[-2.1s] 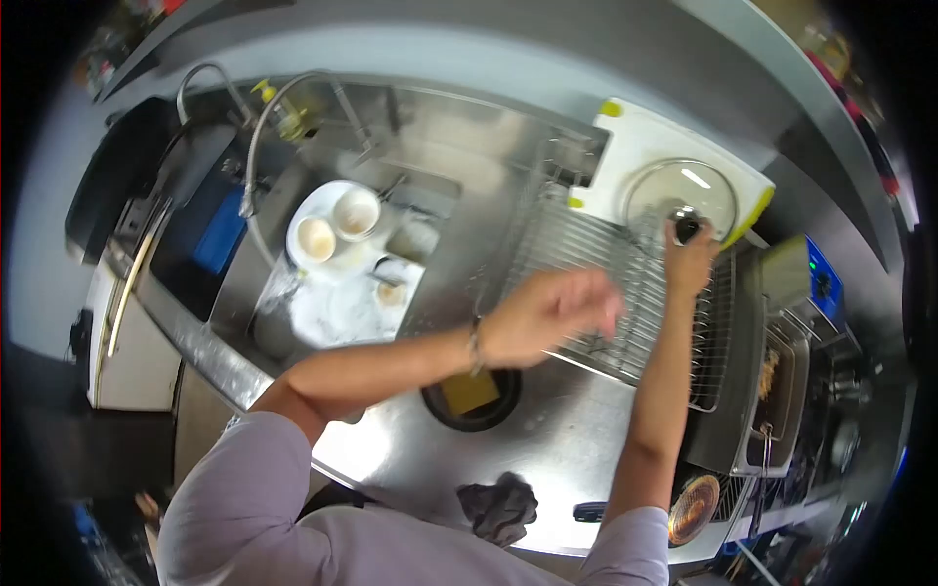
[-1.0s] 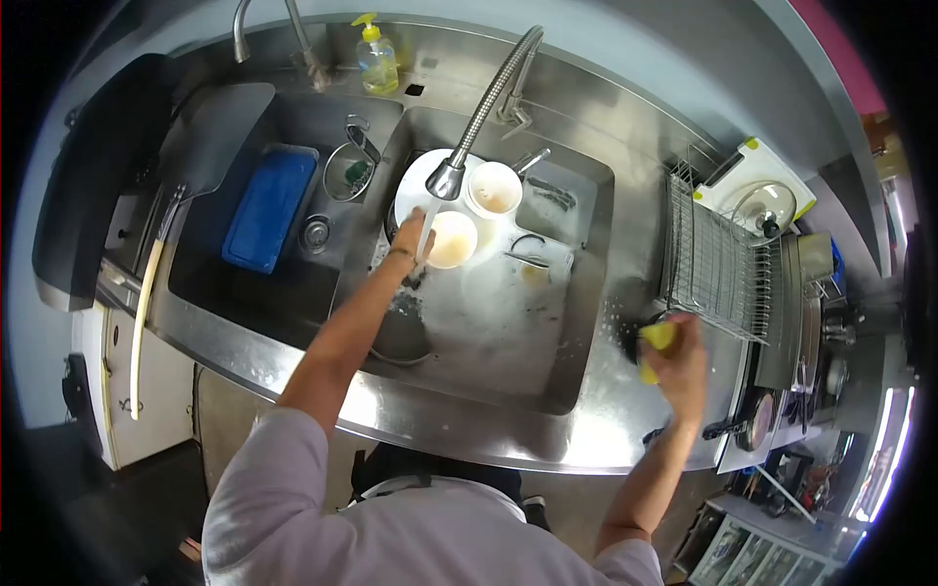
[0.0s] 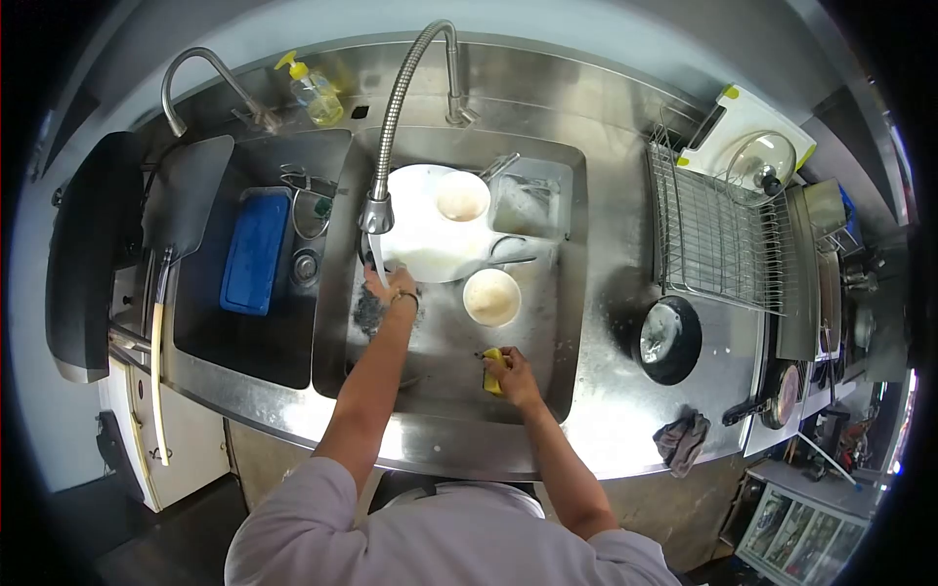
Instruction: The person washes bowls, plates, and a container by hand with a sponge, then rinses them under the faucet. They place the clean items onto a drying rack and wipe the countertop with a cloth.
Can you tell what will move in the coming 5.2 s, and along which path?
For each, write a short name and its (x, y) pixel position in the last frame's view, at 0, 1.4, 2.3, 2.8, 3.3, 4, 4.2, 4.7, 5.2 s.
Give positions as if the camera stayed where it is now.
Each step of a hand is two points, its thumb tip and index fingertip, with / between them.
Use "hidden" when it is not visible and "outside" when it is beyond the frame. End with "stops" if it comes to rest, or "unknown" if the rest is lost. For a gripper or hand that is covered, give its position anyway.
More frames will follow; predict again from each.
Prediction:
yellow sponge: (494, 369) (413, 302) (377, 284) (375, 283) (375, 284) (384, 282) stops
white bowl: hidden (415, 292) (368, 283) stops
left hand: (396, 261)/(372, 267) (395, 289)/(400, 289) (339, 278)/(352, 278) stops
right hand: (486, 362)/(496, 355) (408, 307)/(424, 286) (452, 358)/(458, 358) (446, 348)/(451, 347) (460, 352)/(465, 351) (468, 335)/(473, 333) stops

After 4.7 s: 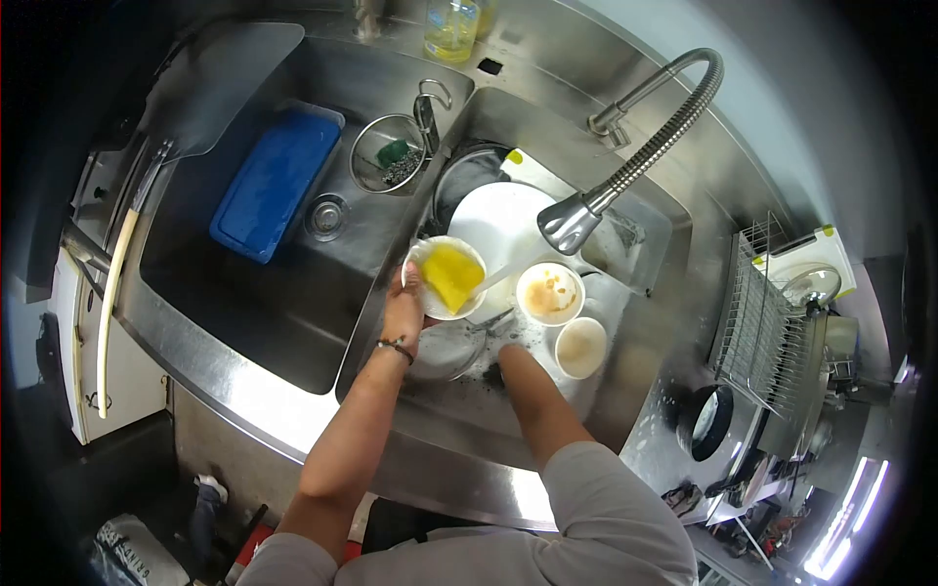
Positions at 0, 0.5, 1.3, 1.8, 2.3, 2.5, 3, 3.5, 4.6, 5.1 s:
yellow sponge: (451, 275) (450, 275) (467, 284) (483, 308) (486, 331) (487, 342) (584, 317) (574, 313) (572, 350) (621, 410)
white bowl: (444, 278) (442, 278) (458, 285) (476, 306) (489, 295) (490, 307) (498, 319) (505, 318) (530, 311) (577, 414)
left hand: (413, 261)/(422, 261) (410, 262)/(417, 262) (424, 263)/(432, 262) (452, 277)/(458, 274) (479, 288)/(463, 275) (494, 278)/(472, 268) (479, 281)/(510, 287) (483, 292)/(474, 312) (515, 293)/(528, 316) (573, 400)/(564, 390)
right hand: (489, 349)/(492, 347) (488, 350)/(491, 348) (488, 365)/(490, 361) (508, 366)/(506, 358) (475, 335)/(492, 294) (479, 366)/(477, 318) (566, 311)/(562, 311) (562, 335)/(571, 308) (579, 336)/(582, 316) (606, 420)/(605, 394)

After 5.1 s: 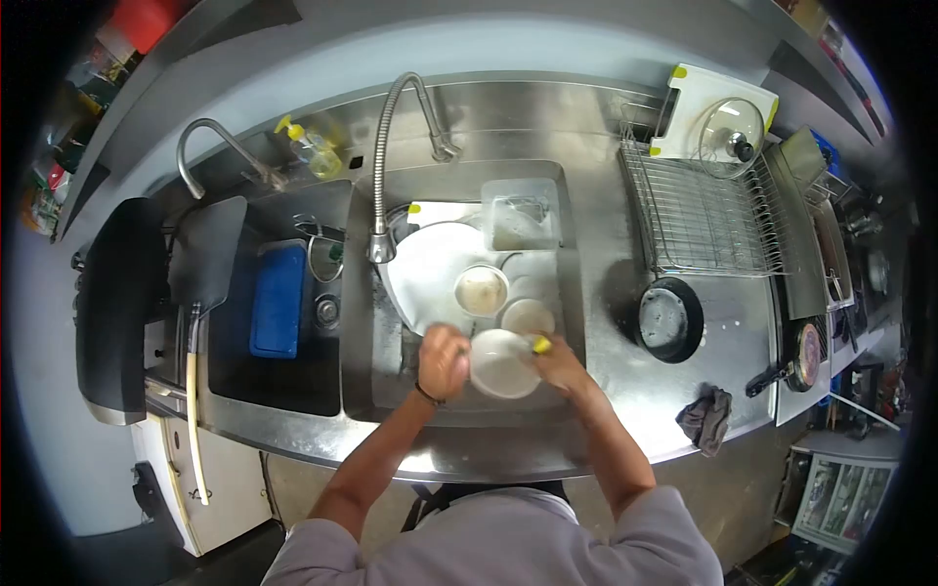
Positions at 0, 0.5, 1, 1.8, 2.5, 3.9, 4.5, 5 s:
yellow sponge: (541, 346) (655, 391) (669, 394) (657, 311) (420, 326) (428, 311) (419, 294) (443, 294)
white bowl: (503, 363) (621, 385) (639, 397) stops
white bowl: (481, 290) (481, 290) (478, 290) (412, 304) (415, 316) (426, 314) (434, 305) (417, 321)
left hand: (465, 350)/(458, 345) (477, 273)/(464, 255) (464, 288)/(455, 278) (402, 317)/(412, 312) (399, 302)/(398, 303) (413, 297)/(408, 287) (402, 296)/(412, 301) (388, 300)/(420, 294)
right hand: (526, 358)/(521, 339) (645, 380)/(650, 365) (659, 385)/(664, 375) (651, 320)/(668, 291) (418, 334)/(410, 317) (431, 320)/(430, 312) (416, 326)/(415, 304) (420, 307)/(418, 300)

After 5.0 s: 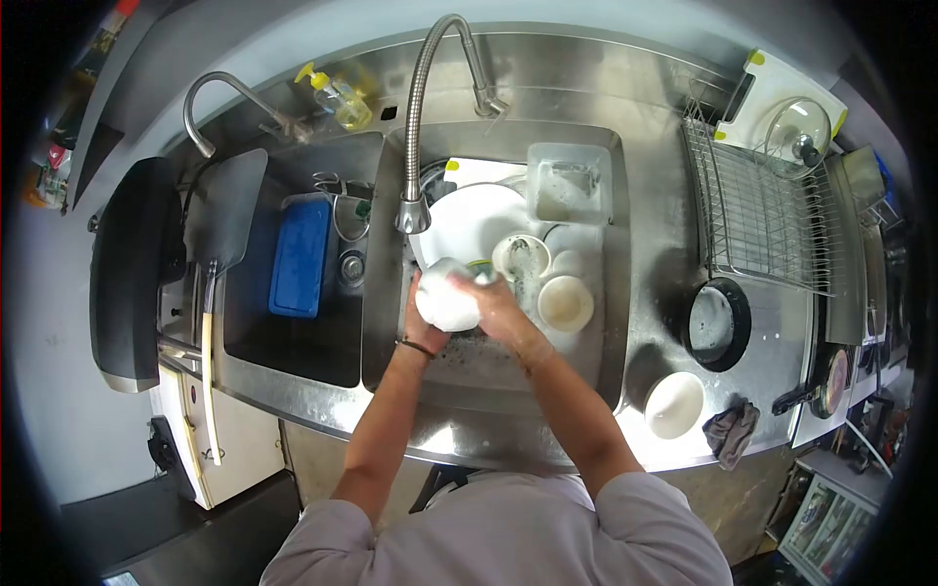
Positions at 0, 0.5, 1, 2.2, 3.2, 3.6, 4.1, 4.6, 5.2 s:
yellow sponge: (481, 270) (450, 291) (465, 276) (502, 311) (672, 406) (715, 431) (722, 372) (724, 311) (456, 298)
white bowl: (448, 296) (460, 284) (448, 273) (460, 314) (694, 439) (690, 422) (678, 412) stops
white bowl: (564, 303) (564, 303) (564, 303) (564, 303) (564, 303) (562, 301) (482, 276) (434, 278) (456, 289)
left hand: (418, 270)/(454, 265) (425, 269)/(442, 295) (409, 264)/(436, 275) (430, 290)/(462, 281) (556, 303)/(550, 282) (553, 298)/(545, 280) (467, 280)/(461, 261) (417, 276)/(417, 249) (432, 273)/(437, 268)
right hand: (453, 283)/(452, 274) (455, 288)/(446, 269) (459, 297)/(451, 275) (459, 309)/(456, 305) (709, 446)/(724, 424) (710, 427)/(713, 422) (721, 324)/(730, 308) (710, 323)/(726, 298) (458, 301)/(459, 283)

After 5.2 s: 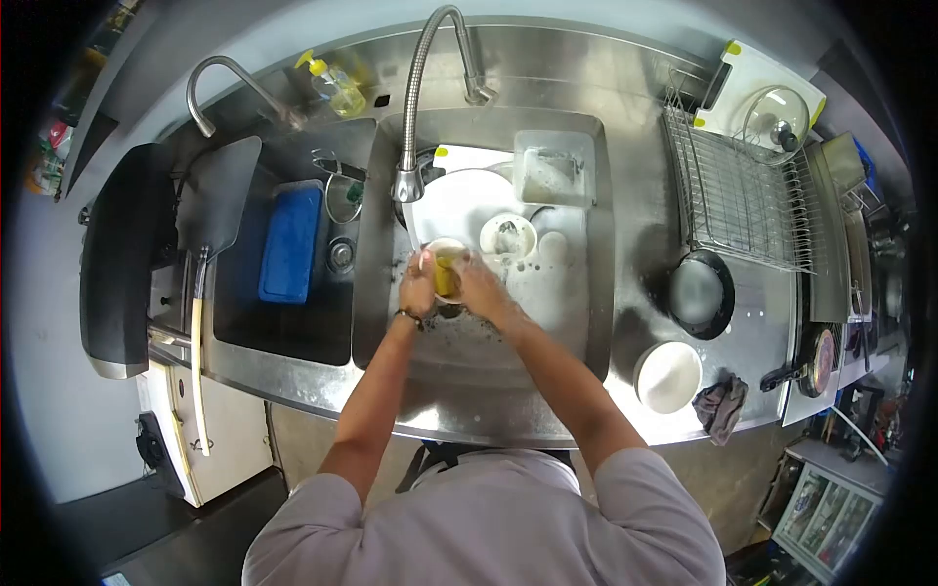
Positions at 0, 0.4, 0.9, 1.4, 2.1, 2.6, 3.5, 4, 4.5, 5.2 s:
yellow sponge: (446, 274) (443, 284) (440, 296) (488, 261) (473, 250) (544, 289) (698, 384) (678, 279) (476, 240) (437, 264)
white bowl: (446, 268) (449, 261) (448, 280) (453, 279) (458, 279) (494, 316) (678, 379) stops
white bowl: (507, 239) (507, 239) (507, 239) (507, 239) (507, 239) (507, 239) (444, 220) (438, 259) (462, 261) (452, 269)
left hand: (423, 250)/(427, 247) (435, 246)/(436, 243) (431, 246)/(446, 259) (417, 262)/(438, 256) (416, 271)/(428, 270) (472, 273)/(478, 271) (425, 224)/(421, 199) (416, 259)/(411, 235) (433, 242)/(448, 244) (420, 248)/(432, 245)
right hand: (447, 276)/(448, 260) (441, 268)/(440, 252) (442, 309)/(438, 286) (465, 261)/(471, 251) (474, 250)/(477, 238) (505, 357)/(511, 319) (689, 383)/(697, 372) (680, 283)/(696, 256) (475, 249)/(496, 230) (433, 272)/(442, 264)

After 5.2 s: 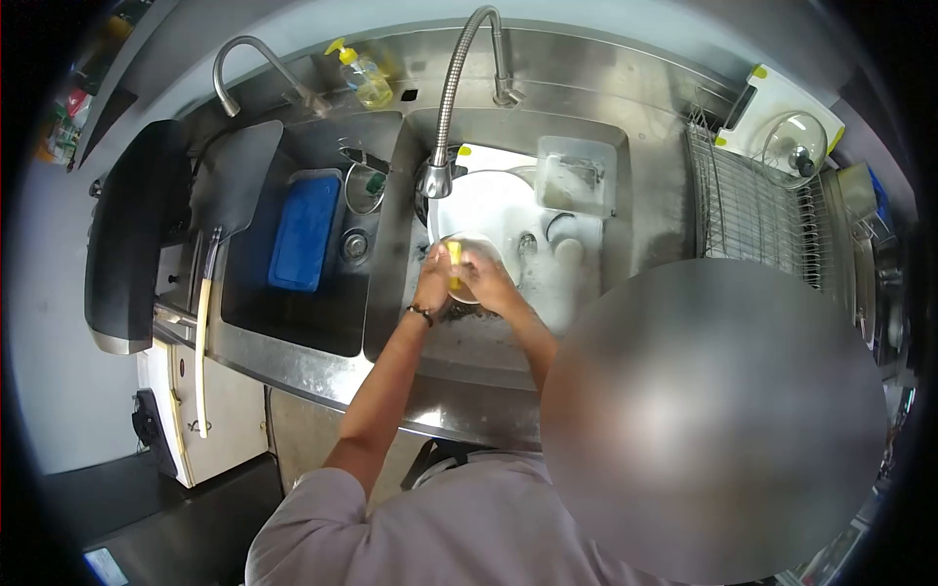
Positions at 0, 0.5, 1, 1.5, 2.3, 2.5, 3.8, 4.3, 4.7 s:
yellow sponge: (456, 262) hidden hidden hidden hidden hidden (518, 265) (526, 264) hidden
white bowl: (471, 268) (465, 266) (460, 279) (463, 280) (465, 302) (466, 310) (486, 287) (481, 274) (499, 322)
left hand: (441, 245)/(452, 243) (449, 253)/(449, 251) (485, 258)/(474, 269) (425, 267)/(449, 270) (481, 321)/(469, 320) (468, 299)/(455, 273) (458, 248)/(498, 257) (465, 259)/(458, 257) (475, 268)/(481, 260)
right hand: (452, 270)/(461, 263) (464, 258)/(465, 247) (444, 306)/(434, 275) (438, 291)/(447, 272) (435, 303)/(454, 283) (479, 286)/(501, 273) (485, 283)/(483, 277) (502, 276)/(504, 272) (495, 320)/(481, 303)

